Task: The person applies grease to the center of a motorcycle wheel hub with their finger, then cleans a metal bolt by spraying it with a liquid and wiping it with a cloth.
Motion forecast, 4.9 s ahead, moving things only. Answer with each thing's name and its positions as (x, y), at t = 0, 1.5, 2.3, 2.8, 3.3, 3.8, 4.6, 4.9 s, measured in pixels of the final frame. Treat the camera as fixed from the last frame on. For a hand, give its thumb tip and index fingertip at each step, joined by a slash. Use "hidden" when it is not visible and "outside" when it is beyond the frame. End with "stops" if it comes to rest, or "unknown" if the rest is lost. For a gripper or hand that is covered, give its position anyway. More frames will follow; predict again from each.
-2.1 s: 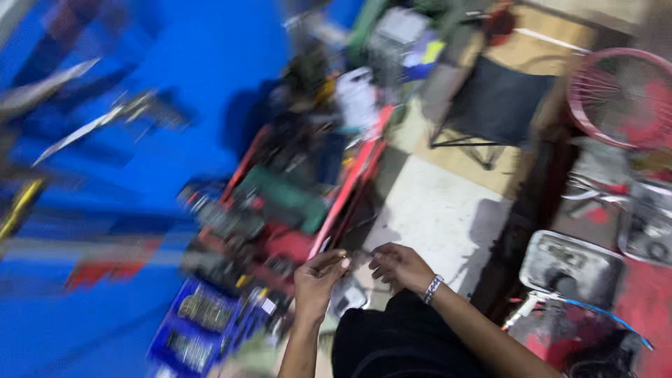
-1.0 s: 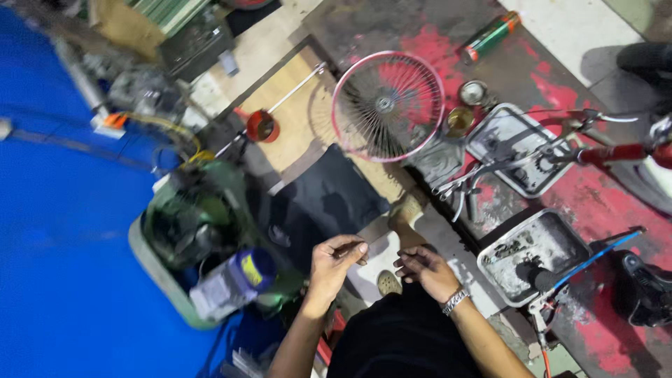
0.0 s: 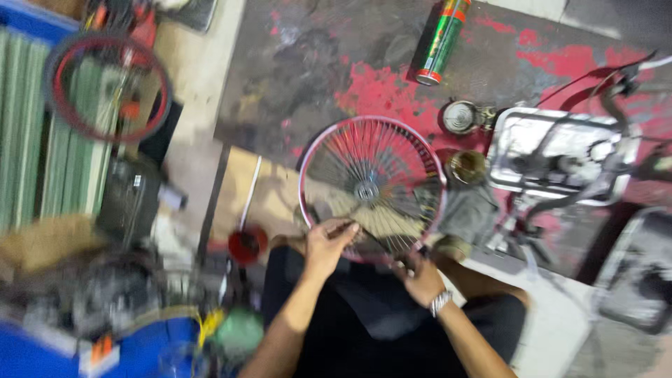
red-rimmed spoked wheel without tire: (368, 190) (431, 185) (444, 184) (448, 188) (444, 188) (445, 184) (455, 192) (456, 192)
left hand: (355, 227)/(354, 221) (419, 183)/(417, 174) (419, 184)/(428, 175) (421, 179)/(425, 172) (399, 154)/(405, 150) (379, 270)/(393, 262) (427, 201)/(429, 187) (430, 207)/(427, 193)
right hand: (393, 267)/(395, 259) (438, 244)/(462, 223) (446, 251)/(466, 229) (456, 254)/(475, 234) (480, 264)/(492, 261) (429, 288)/(410, 286) (451, 279)/(425, 274) (453, 278)/(428, 274)

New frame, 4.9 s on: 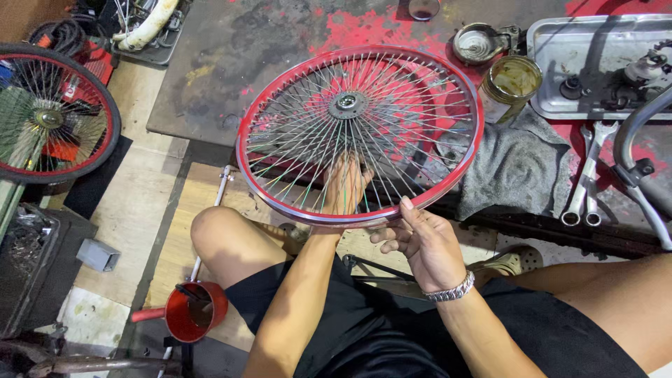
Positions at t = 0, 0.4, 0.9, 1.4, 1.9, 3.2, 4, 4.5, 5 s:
red-rimmed spoked wheel without tire: (348, 105) (352, 120) (356, 126) (357, 128) (356, 127) (356, 127) (353, 119) stops
open jar of yellow grease: (509, 87) (509, 87) (509, 87) (509, 87) (509, 87) (509, 87) (509, 87) (507, 69) (475, 168)
left hand: (368, 172)/(359, 162) (390, 294)/(382, 283) (349, 126)/(346, 122) (350, 135)/(350, 128) (345, 135)/(349, 126) (349, 136)/(353, 126) (333, 112)/(335, 101) (334, 112)/(334, 97) (408, 172)/(414, 134)
right hand: (409, 203)/(388, 216) (414, 219)/(403, 231) (417, 229)/(409, 241) (419, 232)/(407, 240) (420, 232)/(406, 237) (421, 231)/(407, 236) (465, 204)/(489, 182) (480, 84)/(539, 50) (444, 200)/(512, 135)

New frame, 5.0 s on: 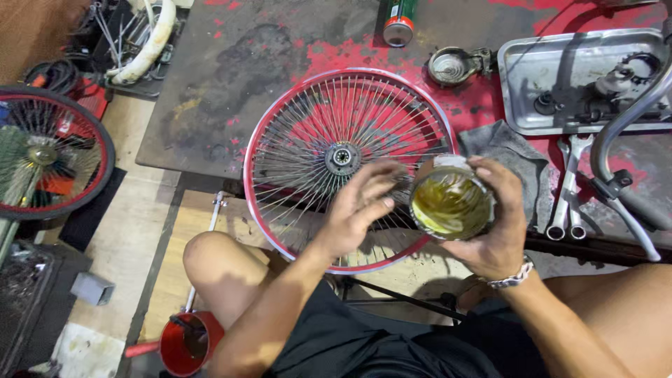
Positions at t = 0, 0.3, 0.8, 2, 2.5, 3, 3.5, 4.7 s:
open jar of yellow grease: (452, 200) (447, 211) (448, 223) (420, 232) (407, 222) (398, 227) (398, 232) (415, 207)
left hand: (390, 203)/(394, 166) (378, 220)/(387, 179) (438, 269)/(391, 192) (400, 278)/(400, 194) (380, 273)/(388, 228) (377, 267)/(375, 267) (396, 296)/(377, 297) (327, 224)/(329, 178)
right hand: (426, 229)/(481, 170) (418, 243)/(470, 179) (408, 257)/(470, 184) (447, 195)/(413, 195) (442, 200)/(410, 182) (420, 213)/(401, 189) (422, 219)/(404, 190) (457, 193)/(426, 181)

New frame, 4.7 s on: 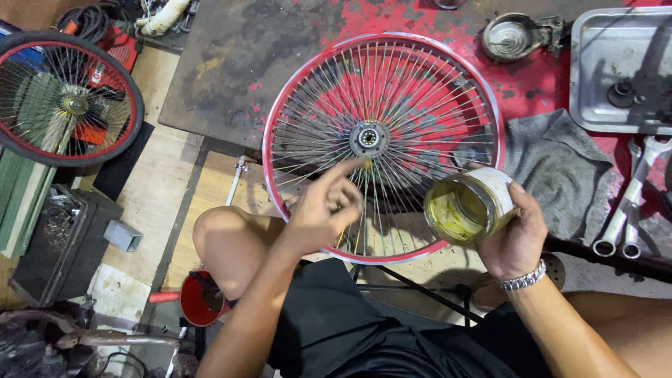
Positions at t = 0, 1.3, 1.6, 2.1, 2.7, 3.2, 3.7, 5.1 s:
left hand: (361, 213)/(367, 160) (362, 181)/(372, 145) (355, 176)/(338, 116) (353, 187)/(338, 130) (356, 175)/(359, 137) (366, 169)/(365, 141) (363, 172)/(369, 144) (355, 167)/(365, 138)
right hand: (517, 188)/(479, 170) (520, 187)/(481, 170) (520, 183)/(477, 173) (509, 188)/(456, 178) (517, 173)/(472, 163) stops

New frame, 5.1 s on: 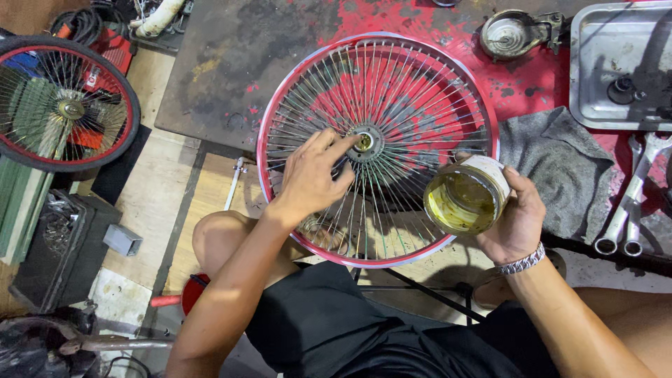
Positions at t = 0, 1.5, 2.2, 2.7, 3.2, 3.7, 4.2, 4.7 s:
open jar of yellow grease: (466, 194) (458, 211) (464, 202) (463, 201) (461, 201) (467, 196) stops
left hand: (348, 167)/(357, 138) (346, 186)/(343, 140) (352, 182)/(359, 142) (348, 176)/(352, 146) (352, 180)/(359, 146) (340, 169)/(355, 139) (336, 178)/(356, 143) (335, 170)/(353, 141)
right hand: (512, 169)/(464, 159) (497, 179)/(455, 173) (511, 172)/(460, 163) (506, 170)/(457, 164) (504, 172)/(455, 165) (510, 169)/(468, 161) (512, 163)/(464, 156) (508, 164)/(459, 158)

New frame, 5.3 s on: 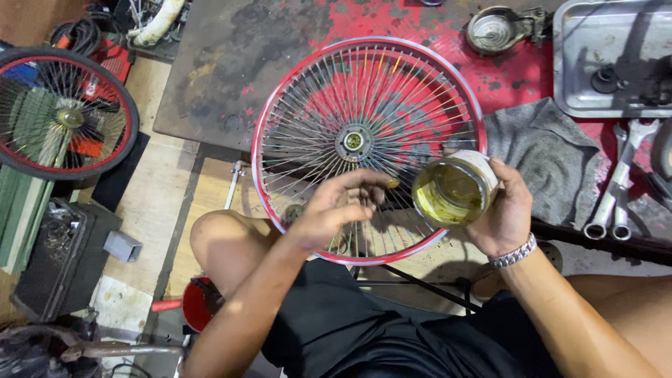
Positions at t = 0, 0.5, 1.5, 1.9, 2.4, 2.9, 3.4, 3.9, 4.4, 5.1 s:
red-rimmed spoked wheel without tire: (354, 142) (354, 142) (360, 148) (308, 107) (296, 95) stops
open jar of yellow grease: (455, 189) (467, 196) (548, 164) (490, 198) (422, 291) (430, 207) (452, 216) (446, 225) (446, 232) (441, 236)
left hand: (369, 213)/(389, 181) (415, 264)/(453, 224) (443, 258)/(435, 191) (380, 208)/(344, 141) (366, 193)/(329, 129) (325, 210)/(364, 181) (354, 246)/(403, 228) (362, 242)/(408, 219) (359, 245)/(396, 230) (360, 241)/(385, 233)
right hand: (498, 160)/(456, 155) (517, 165)/(477, 161) (581, 147)/(545, 133) (567, 216)/(492, 146) (483, 314)/(394, 238) (422, 251)/(440, 182) (435, 250)/(475, 185) (431, 262)/(463, 190) (435, 266)/(461, 197) (444, 267)/(457, 204)

